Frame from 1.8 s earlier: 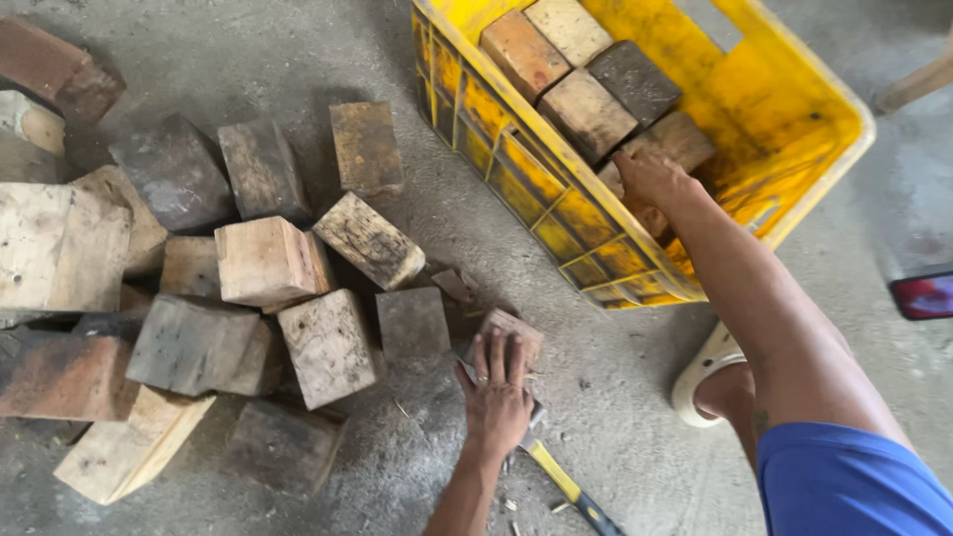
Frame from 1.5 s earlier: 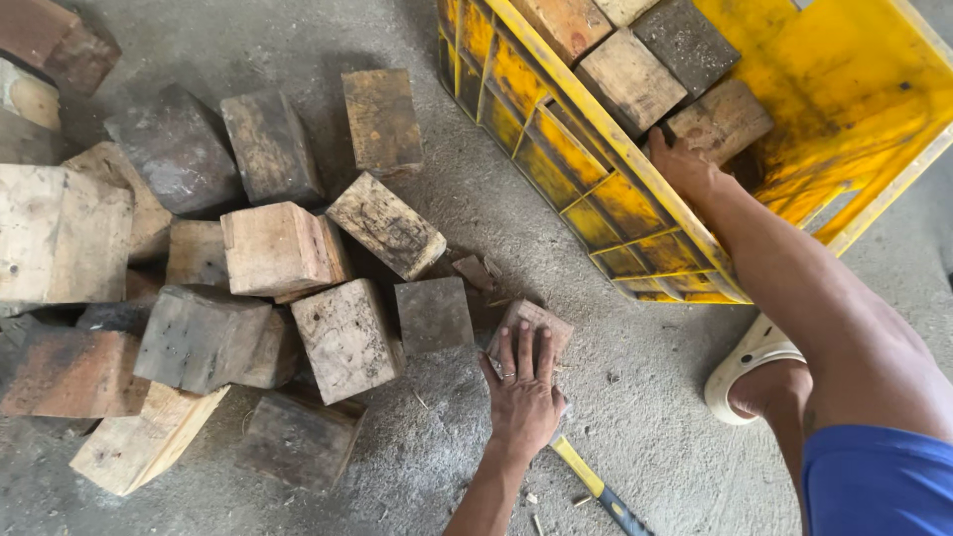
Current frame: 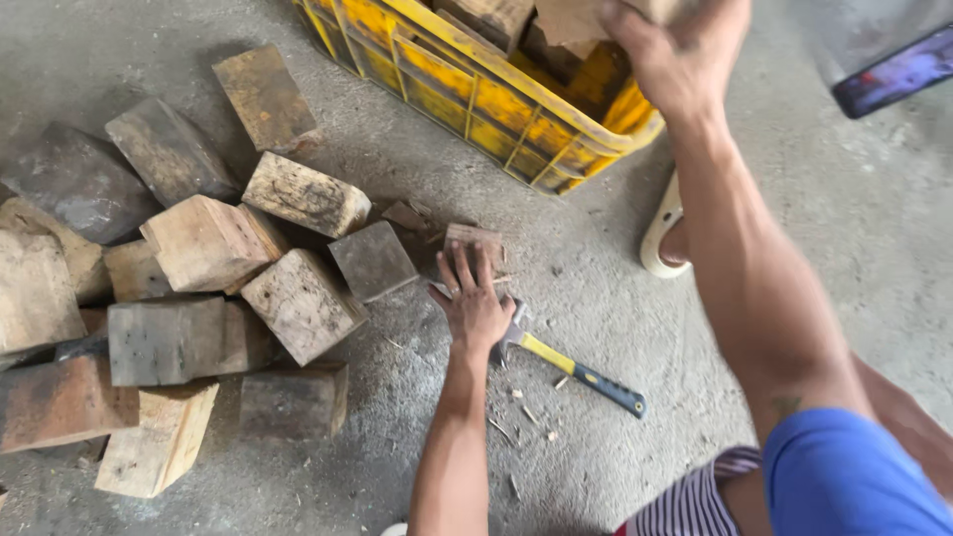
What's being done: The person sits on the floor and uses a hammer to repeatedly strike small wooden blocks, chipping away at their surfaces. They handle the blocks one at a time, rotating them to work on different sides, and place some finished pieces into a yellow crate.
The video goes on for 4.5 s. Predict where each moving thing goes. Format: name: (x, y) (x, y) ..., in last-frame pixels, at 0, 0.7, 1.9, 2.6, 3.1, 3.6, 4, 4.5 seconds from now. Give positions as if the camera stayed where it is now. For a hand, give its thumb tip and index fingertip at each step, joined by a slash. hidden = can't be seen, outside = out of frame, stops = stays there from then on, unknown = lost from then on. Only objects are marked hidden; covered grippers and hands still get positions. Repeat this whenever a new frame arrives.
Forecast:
pale tan wooden block: (596, 18) (505, 398) (462, 356) (472, 350) (474, 361) (436, 380) (413, 377) (431, 357)
gray weathered wooden block with nails: hidden hidden hidden outside (638, 198) (581, 328) (546, 300) (546, 300)
left hand: (511, 299)/(475, 241) (519, 385)/(481, 334) (488, 369)/(431, 339) (501, 365)/(441, 337) (503, 372)/(443, 340) (455, 370)/(394, 360) (471, 404)/(377, 392) (462, 391)/(387, 380)
right hand: (615, 25)/outside (548, 370)/(542, 359) (537, 128)/(538, 96) (541, 22)/outside (721, 211)/(665, 188) (582, 316)/(603, 297) (578, 342)/(595, 315) (580, 379)/(577, 356)

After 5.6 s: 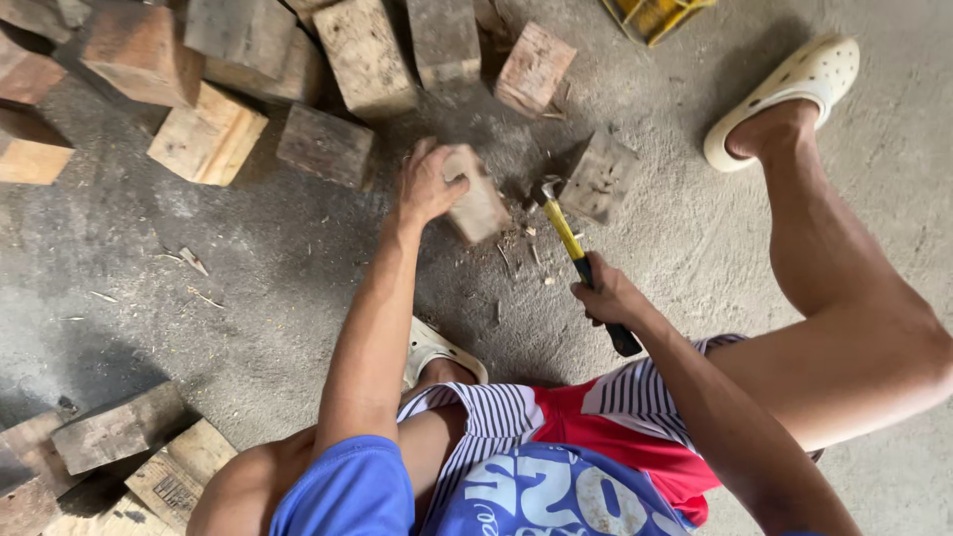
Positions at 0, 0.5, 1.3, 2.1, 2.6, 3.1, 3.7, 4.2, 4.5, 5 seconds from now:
claw hammer with yellow and black handle: (564, 232) (556, 238) (515, 202) (547, 221) (542, 209) (577, 181) (605, 171) (608, 155) (620, 153) (612, 159)
pale tan wooden block: (472, 194) (468, 177) (450, 158) (451, 161) (450, 170) (482, 170) (502, 139) (516, 127) (523, 141) (495, 158)
left hand: (475, 195)/(450, 153) (519, 210)/(429, 183) (469, 210)/(416, 149) (469, 221)/(418, 150) (463, 214)/(406, 146) (473, 222)/(470, 160) (502, 183)/(462, 126) (515, 177)/(475, 116) (509, 192)/(485, 126) (492, 197)/(464, 142)
right hand: (572, 285)/(581, 266) (556, 278)/(565, 270) (535, 227)/(539, 220) (559, 255)/(569, 251) (557, 239)/(553, 239) (571, 216)/(568, 217) (594, 213)/(591, 212) (597, 198)/(604, 183) (611, 199)/(616, 179) (610, 209)/(621, 199)

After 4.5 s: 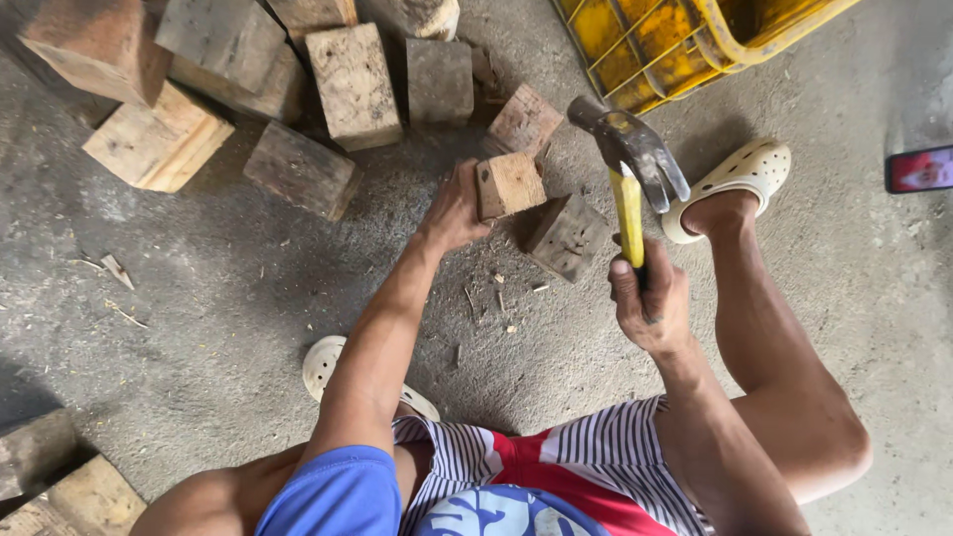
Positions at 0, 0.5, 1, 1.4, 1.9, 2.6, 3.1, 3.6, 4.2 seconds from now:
claw hammer with yellow and black handle: (630, 220) (623, 225) (601, 243) (578, 239) (545, 247) (550, 257) (596, 258) (596, 295) (597, 272)
pale tan wooden block: (509, 186) (482, 199) (491, 206) (482, 205) (484, 218) (477, 215) (471, 216) (476, 213) (479, 211)
left hand: (489, 233)/(475, 166) (475, 236)/(455, 178) (468, 244)/(463, 183) (466, 241)/(454, 186) (466, 240)/(467, 189) (467, 236)/(465, 216) (470, 262)/(445, 174) (461, 253)/(459, 180) (472, 250)/(465, 180)
right hand: (615, 260)/(619, 242) (613, 269)/(622, 261) (588, 287)/(591, 278) (566, 278)/(574, 279) (540, 286)/(550, 277) (534, 299)/(537, 294) (567, 298)/(569, 297) (565, 308)/(578, 305) (562, 296)/(571, 294)

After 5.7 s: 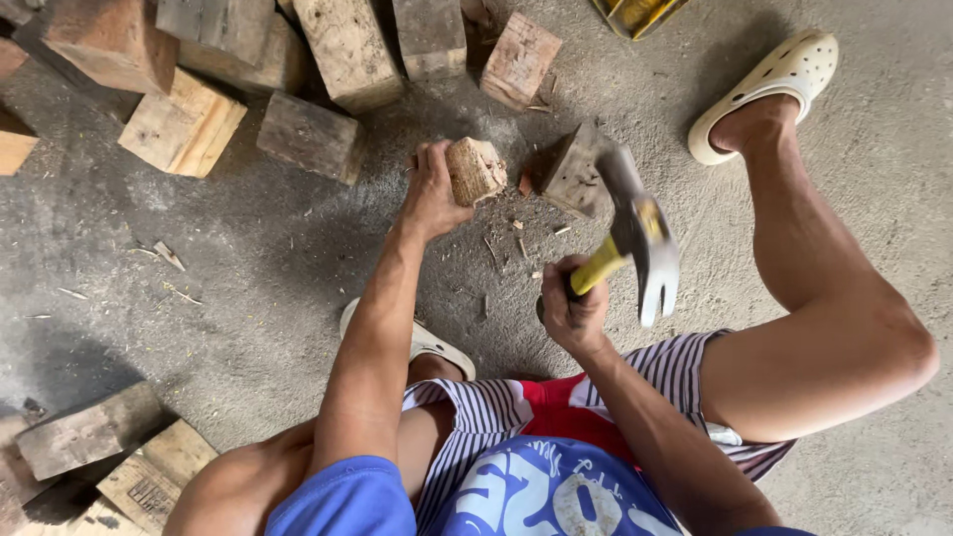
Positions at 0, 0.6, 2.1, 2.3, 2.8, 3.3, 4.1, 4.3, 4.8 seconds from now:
claw hammer with yellow and black handle: (599, 265) (524, 241) (547, 242) (536, 213) (544, 233) (520, 217) (576, 205) (619, 185) (686, 172)
pale tan wooden block: (475, 171) (469, 172) (474, 169) (477, 167) (470, 164) (470, 173) (496, 153) (548, 142) (612, 171)
left hand: (473, 212)/(446, 143) (473, 215)/(444, 143) (471, 211)/(450, 140) (465, 202)/(455, 139) (464, 211)/(432, 137) (464, 216)/(443, 145) (497, 201)/(455, 144) (542, 203)/(503, 145) (596, 249)/(589, 185)
right hand: (544, 269)/(551, 268) (529, 270)/(532, 263) (535, 241)/(537, 231) (528, 264)/(531, 257) (533, 276)/(536, 267) (525, 262)/(526, 251) (544, 249)/(549, 250) (593, 219)/(578, 227) (620, 218)/(629, 199)

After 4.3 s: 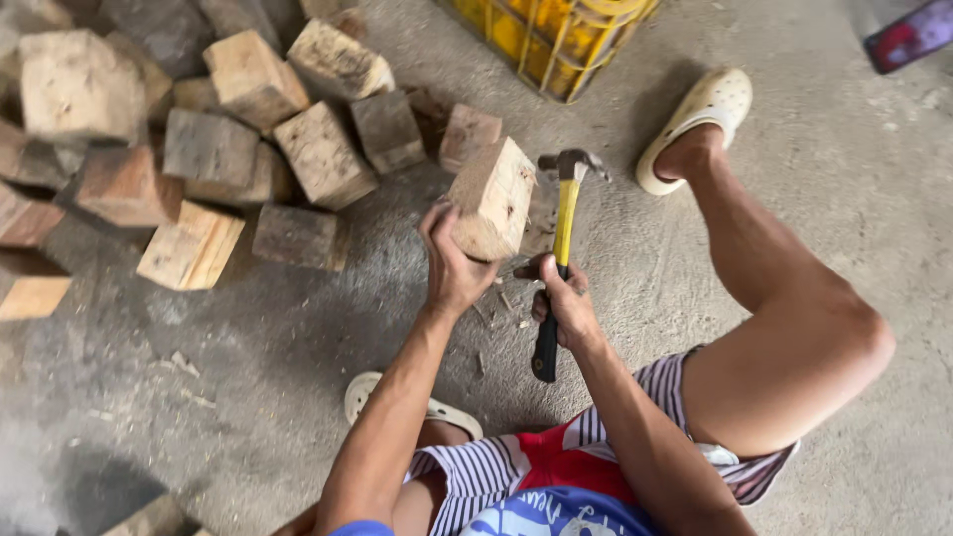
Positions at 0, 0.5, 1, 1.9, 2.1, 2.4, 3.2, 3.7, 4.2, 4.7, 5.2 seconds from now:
claw hammer with yellow and black handle: (564, 223) (613, 201) (542, 240) (599, 229) (573, 231) (626, 226) (577, 244) (565, 257) (568, 267) (564, 254) (573, 255)
pale tan wooden block: (493, 199) (547, 213) (494, 270) (512, 213) (511, 215) (512, 211) (505, 216) (496, 219) (489, 220) (495, 217) (497, 217)
left hand: (503, 252)/(452, 210) (549, 282)/(525, 229) (481, 295)/(494, 208) (472, 226)/(498, 177) (490, 241)/(501, 180) (482, 228)/(498, 172) (488, 254)/(486, 170) (481, 247)/(486, 178) (469, 245)/(482, 180) (472, 240)/(486, 175) (467, 231)/(491, 180)
right hand: (548, 257)/(540, 266) (564, 251)/(575, 233) (514, 318)/(531, 269) (587, 247)/(596, 238) (581, 246)/(590, 252) (611, 245)/(618, 241) (576, 262)/(586, 263) (573, 272)/(581, 269) (571, 276)/(581, 278) (565, 268)/(572, 267) (571, 263)/(577, 267)

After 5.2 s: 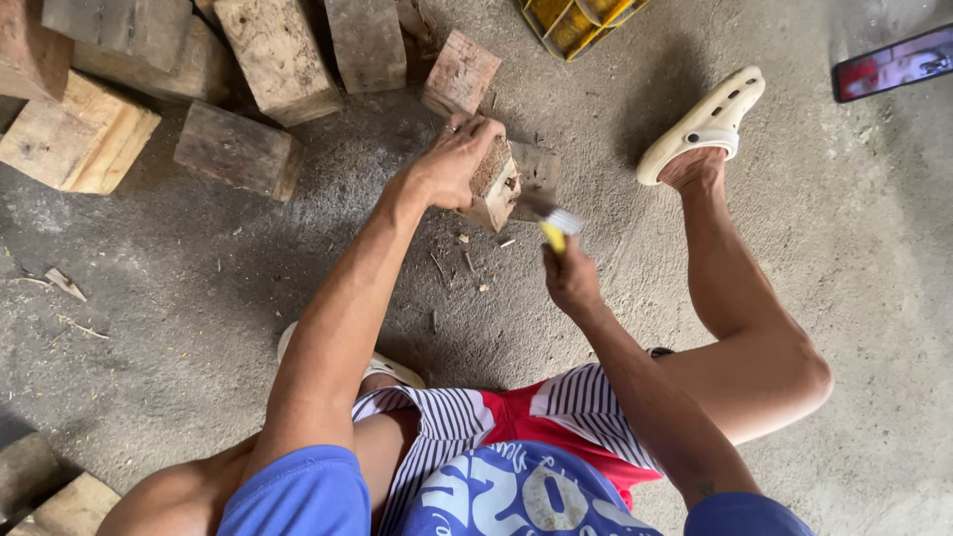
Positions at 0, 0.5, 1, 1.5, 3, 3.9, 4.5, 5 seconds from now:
claw hammer with yellow and black handle: (554, 238) (567, 254) (533, 242) (554, 253) (579, 244) (545, 245) (450, 226) (448, 231)
pale tan wooden block: (493, 183) (487, 185) (477, 195) (487, 170) (651, 126) (408, 170) (384, 183) (383, 178)
left hand: (456, 192)/(495, 141) (445, 185)/(491, 136) (442, 198)/(487, 142) (453, 207)/(510, 101) (607, 204)/(580, 28) (415, 207)/(397, 119) (391, 216)/(381, 137) (394, 211)/(368, 128)
right hand: (551, 246)/(554, 251) (543, 244)/(554, 247) (531, 262)/(543, 262) (542, 275)/(554, 277) (554, 263)/(552, 254) (528, 260)/(528, 263) (445, 251)/(449, 251) (445, 256)/(450, 256)

